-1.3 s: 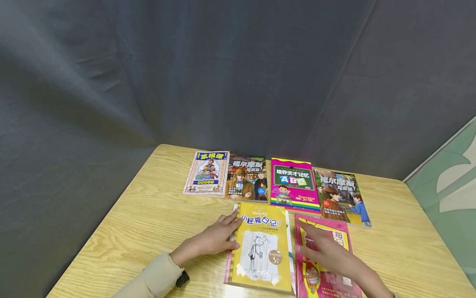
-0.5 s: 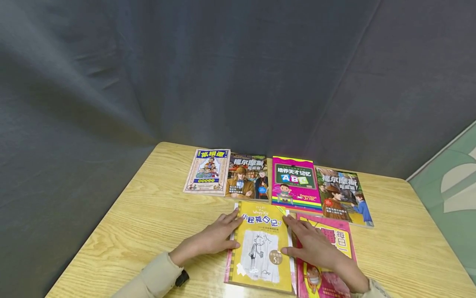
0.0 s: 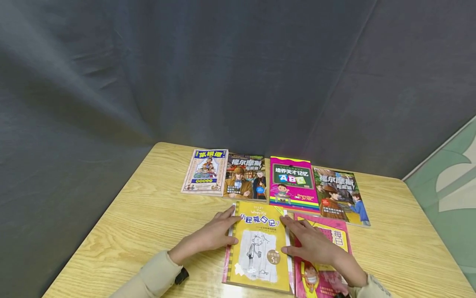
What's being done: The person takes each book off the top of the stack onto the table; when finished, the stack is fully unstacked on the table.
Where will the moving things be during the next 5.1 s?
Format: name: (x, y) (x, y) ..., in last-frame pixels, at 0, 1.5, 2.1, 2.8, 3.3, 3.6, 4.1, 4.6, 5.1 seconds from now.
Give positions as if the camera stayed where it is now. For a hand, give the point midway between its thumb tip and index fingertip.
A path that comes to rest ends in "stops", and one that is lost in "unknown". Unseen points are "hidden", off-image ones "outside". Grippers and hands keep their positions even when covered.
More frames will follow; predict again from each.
yellow Wimpy Kid book: (259, 245) (262, 246) (250, 246) (245, 253) (240, 249) (230, 244) (211, 233) (196, 233) (194, 231)
left hand: (246, 229) (249, 220) (241, 219) (239, 227) (234, 222) (223, 217) (204, 206) (192, 205) (194, 205)

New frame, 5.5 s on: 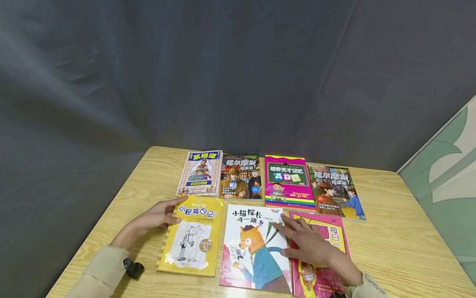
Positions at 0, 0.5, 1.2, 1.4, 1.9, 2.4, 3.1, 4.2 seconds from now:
left hand: (190, 208) (191, 208) (187, 208) (187, 209) (186, 209) (194, 208) (247, 249) (248, 261)

